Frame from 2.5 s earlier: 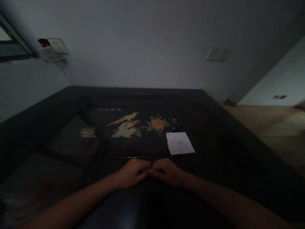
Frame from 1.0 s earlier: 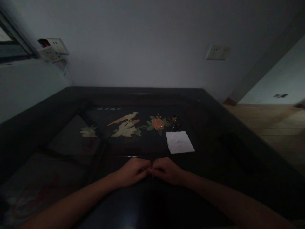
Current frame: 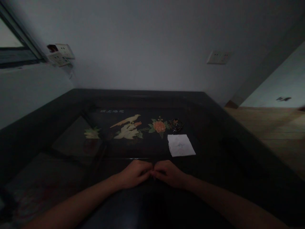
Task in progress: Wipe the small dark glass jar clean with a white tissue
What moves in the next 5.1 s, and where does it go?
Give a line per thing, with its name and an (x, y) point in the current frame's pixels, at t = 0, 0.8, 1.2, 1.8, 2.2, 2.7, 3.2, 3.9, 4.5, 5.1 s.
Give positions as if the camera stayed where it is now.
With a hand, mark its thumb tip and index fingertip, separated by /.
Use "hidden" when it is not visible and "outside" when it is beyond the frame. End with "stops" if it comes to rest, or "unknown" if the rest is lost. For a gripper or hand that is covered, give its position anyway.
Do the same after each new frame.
left hand: (151, 172)/(148, 177) (150, 172)/(148, 177) (151, 172)/(148, 178) (151, 172)/(148, 177) (150, 172)/(148, 177) (151, 172)/(149, 177) (150, 172)/(148, 177) (151, 172)/(150, 178) (151, 170)/(150, 176) (159, 157)/(164, 154)
right hand: (151, 173)/(154, 180) (151, 173)/(155, 180) (151, 173)/(155, 180) (151, 173)/(154, 180) (150, 174)/(154, 181) (151, 173)/(155, 180) (151, 174)/(155, 181) (150, 173)/(155, 181) (151, 172)/(155, 180) (174, 148)/(174, 152)

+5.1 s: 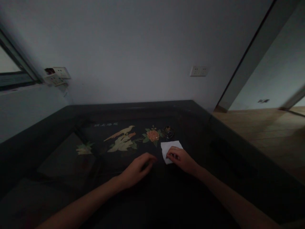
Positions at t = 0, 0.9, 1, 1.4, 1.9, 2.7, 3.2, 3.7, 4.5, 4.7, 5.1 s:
small dark glass jar: (168, 133) (165, 131) (158, 132) (124, 134) (112, 135) (115, 136) stops
white tissue: (172, 151) (172, 151) (172, 151) (171, 152) (169, 149) (102, 158) (113, 159) (108, 159) stops
left hand: (152, 165)/(157, 162) (168, 138)/(161, 126) (162, 137)/(155, 127) (128, 138)/(121, 130) (118, 138)/(110, 131) (102, 140)/(106, 141) (115, 152)/(120, 146) (123, 160)/(122, 148) (143, 179)/(141, 183) stops
right hand: (166, 155)/(167, 159) (174, 156)/(169, 150) (174, 156)/(169, 150) (173, 162)/(168, 150) (171, 152)/(167, 149) (106, 161)/(107, 158) (114, 176)/(116, 165) (152, 163)/(148, 161) (150, 172)/(154, 173) stops

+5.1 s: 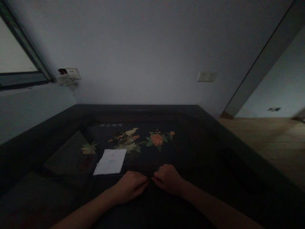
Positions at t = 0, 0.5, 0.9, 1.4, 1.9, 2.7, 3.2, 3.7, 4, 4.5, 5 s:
small dark glass jar: (120, 138) (120, 138) (120, 138) (120, 138) (120, 138) (120, 138) (120, 138) (120, 138) (120, 137) (126, 139) (153, 144)
white tissue: (111, 162) (111, 162) (111, 162) (111, 162) (111, 162) (111, 162) (111, 162) (111, 162) (111, 162) (137, 151) (167, 125)
left hand: (146, 183)/(143, 189) (145, 184)/(144, 188) (146, 184)/(146, 187) (146, 184)/(146, 187) (145, 184)/(145, 187) (145, 184)/(145, 188) (136, 166)/(138, 170) (115, 133)/(116, 131) (123, 141)/(117, 130) (129, 145)/(126, 133) (154, 153)/(151, 134)
right hand: (154, 179)/(157, 180) (153, 179)/(157, 180) (153, 178)/(157, 179) (154, 178)/(158, 179) (154, 178)/(158, 180) (154, 178)/(157, 180) (154, 175)/(158, 179) (124, 158)/(126, 152) (115, 159)/(122, 148) (144, 148)/(145, 147) (171, 125)/(173, 119)

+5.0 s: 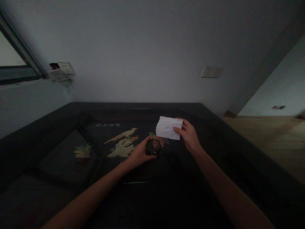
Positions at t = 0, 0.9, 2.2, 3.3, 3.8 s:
small dark glass jar: (153, 148) (145, 135) (146, 134) (150, 134) (151, 135)
white tissue: (169, 128) (157, 134) (153, 142) (151, 145) (150, 148)
left hand: (155, 158)/(151, 137) (153, 147)/(143, 131) (144, 136)/(149, 134) (148, 137)/(152, 136) (148, 137)/(152, 134)
right hand: (174, 127)/(176, 119) (159, 138)/(154, 131) (153, 147)/(149, 144) (151, 147)/(150, 146) (151, 148)/(148, 146)

